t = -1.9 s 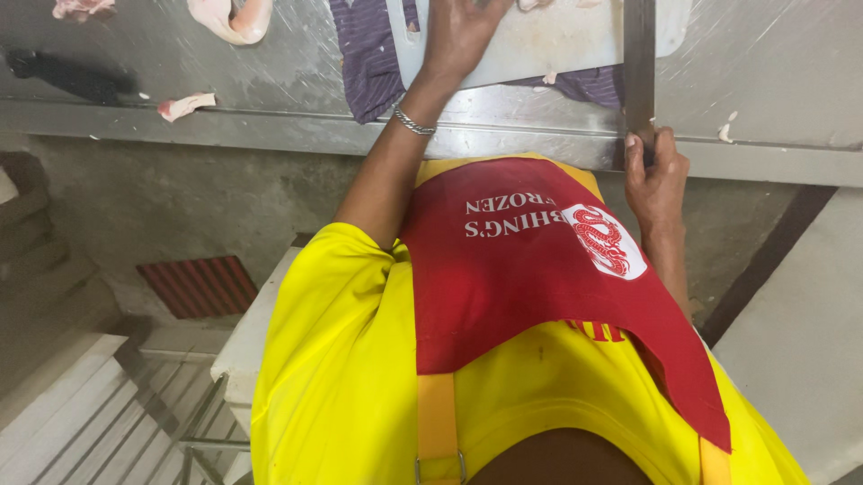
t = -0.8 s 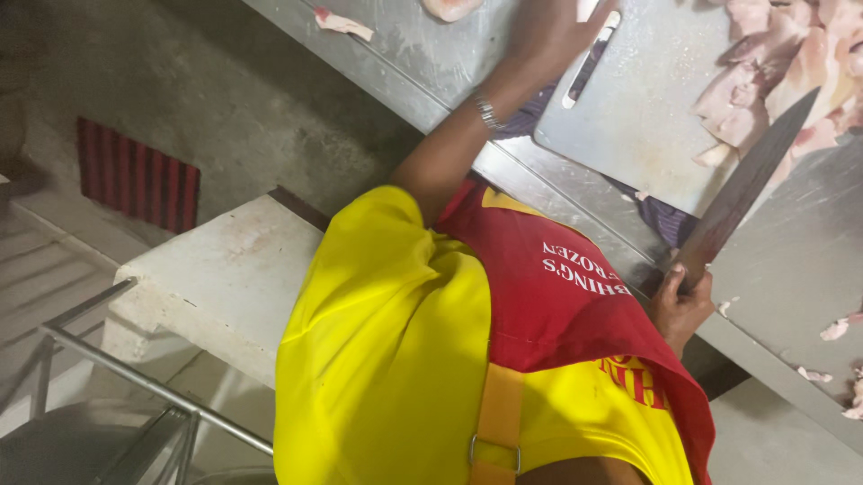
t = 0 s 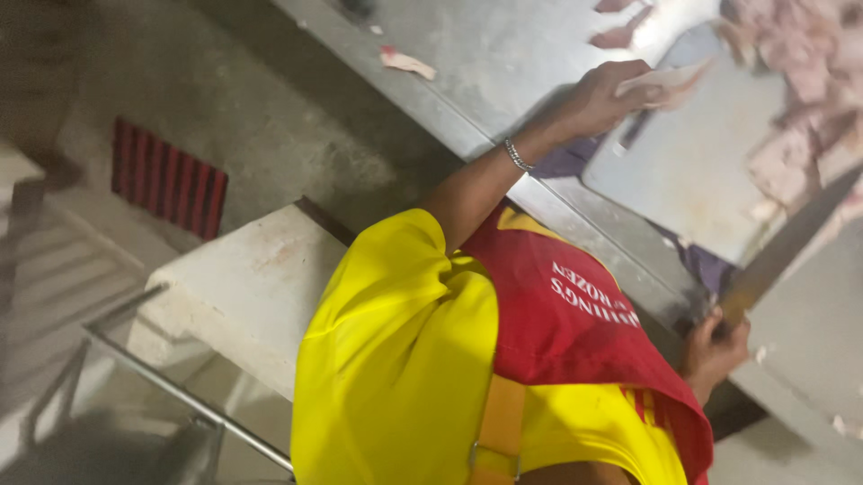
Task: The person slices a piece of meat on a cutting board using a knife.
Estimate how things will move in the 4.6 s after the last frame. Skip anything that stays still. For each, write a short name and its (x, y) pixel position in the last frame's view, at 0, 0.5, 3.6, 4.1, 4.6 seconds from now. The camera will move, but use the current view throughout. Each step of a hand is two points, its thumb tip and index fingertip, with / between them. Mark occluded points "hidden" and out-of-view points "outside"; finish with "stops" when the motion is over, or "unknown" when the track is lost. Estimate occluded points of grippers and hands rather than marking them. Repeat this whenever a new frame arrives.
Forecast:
large kitchen knife: (782, 249) (718, 180) (696, 226) (657, 168) (682, 236)
curved strip of fatty pork: (666, 84) (692, 132) (687, 147) (661, 141) (699, 125)
left hand: (654, 86)/(658, 70) (654, 135)/(657, 102) (641, 145)/(651, 112) (640, 137)/(638, 126) (663, 126)/(674, 97)
right hand: (720, 315)/(725, 307) (690, 234)/(701, 230) (670, 310)/(679, 318) (649, 221)/(672, 202) (687, 313)/(692, 324)

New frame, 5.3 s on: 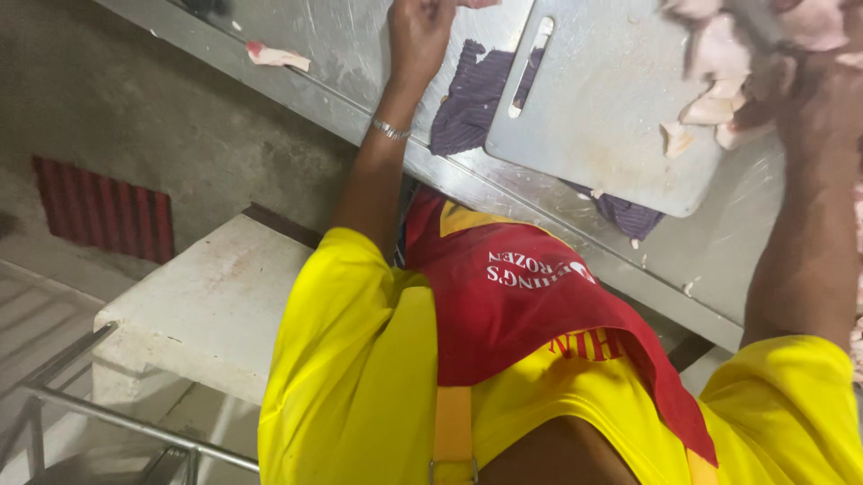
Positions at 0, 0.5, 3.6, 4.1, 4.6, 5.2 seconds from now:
large kitchen knife: (755, 24) (822, 7) (678, 228) (673, 213) (603, 187) (583, 188)
right hand: (779, 83)/(800, 99) (824, 35)/(824, 43) (663, 265)/(663, 271) (656, 253)/(654, 258) (613, 234)/(620, 238) (591, 241)/(604, 240)

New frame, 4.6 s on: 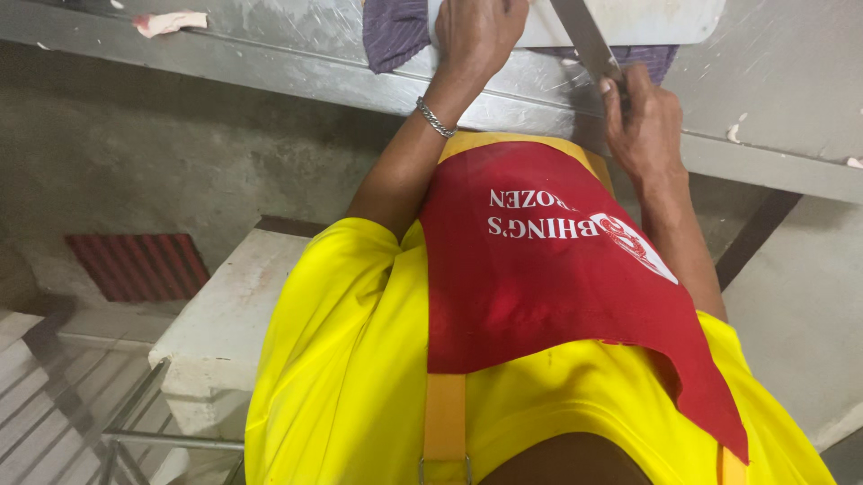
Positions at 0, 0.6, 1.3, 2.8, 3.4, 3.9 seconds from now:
large kitchen knife: (580, 27) (555, 39) (579, 49) hidden hidden (613, 37)
left hand: outside/(503, 6) (517, 4)/(497, 25) outside/(504, 9) (528, 13)/(510, 25) (539, 13)/(522, 24) unknown
right hand: (607, 84)/(619, 87) (583, 103)/(600, 97) (605, 108)/(620, 106) (573, 46)/(570, 30) (587, 44)/(587, 33) (626, 77)/(640, 80)

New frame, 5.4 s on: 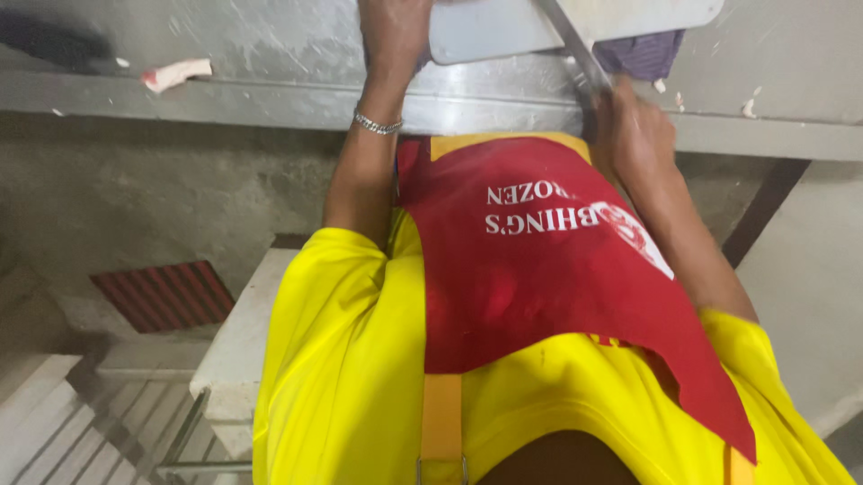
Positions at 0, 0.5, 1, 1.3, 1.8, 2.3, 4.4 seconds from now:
large kitchen knife: (566, 34) (642, 55) (668, 15) outside (590, 15) outside hidden
right hand: (597, 96)/(613, 86) (634, 138)/(641, 144) (664, 71)/(672, 59) outside (610, 103)/(627, 88) (590, 47)/(604, 27) outside

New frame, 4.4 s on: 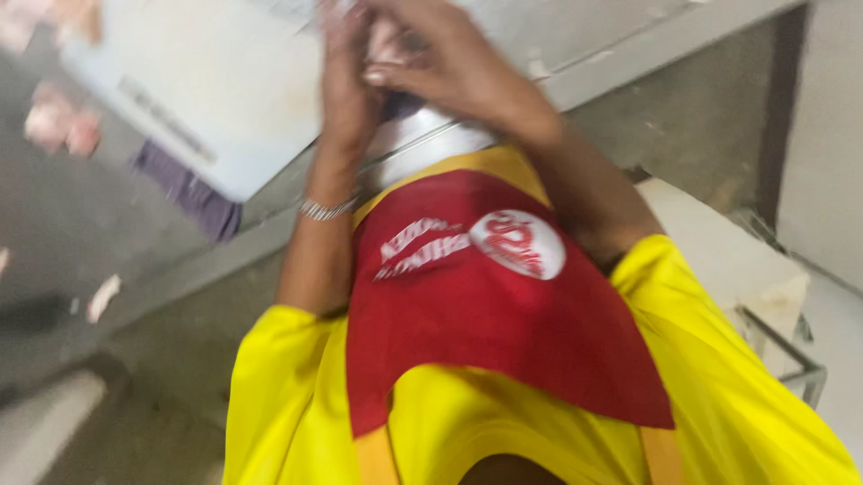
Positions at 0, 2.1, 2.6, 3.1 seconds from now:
left hand: (334, 25)/outside (104, 112)/(82, 109) outside outside
right hand: (368, 71)/(370, 27) outside (520, 3)/(518, 15) outside

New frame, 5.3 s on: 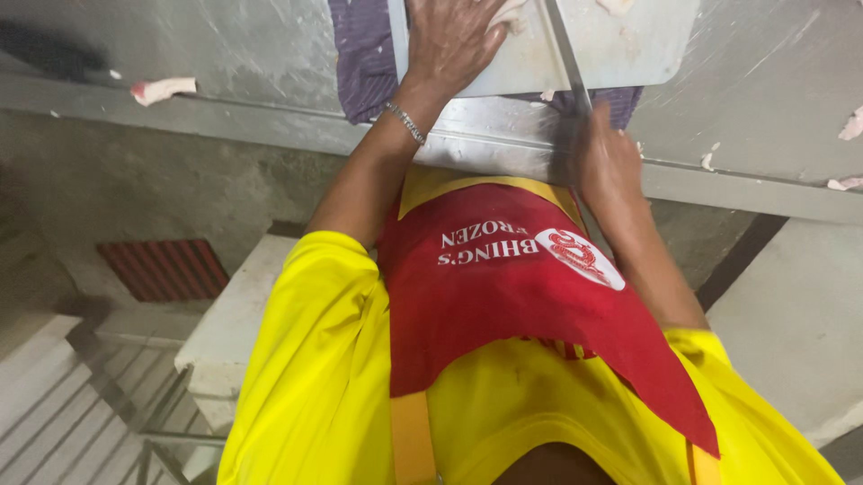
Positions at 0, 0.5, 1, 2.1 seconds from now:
large kitchen knife: (566, 54) (550, 73) outside (513, 39)
pink slab of pork with fat: (510, 12) (500, 9) hidden outside
right hand: (585, 131)/(598, 108) (578, 155)/(593, 140) (529, 10)/outside (543, 151)/(553, 136)

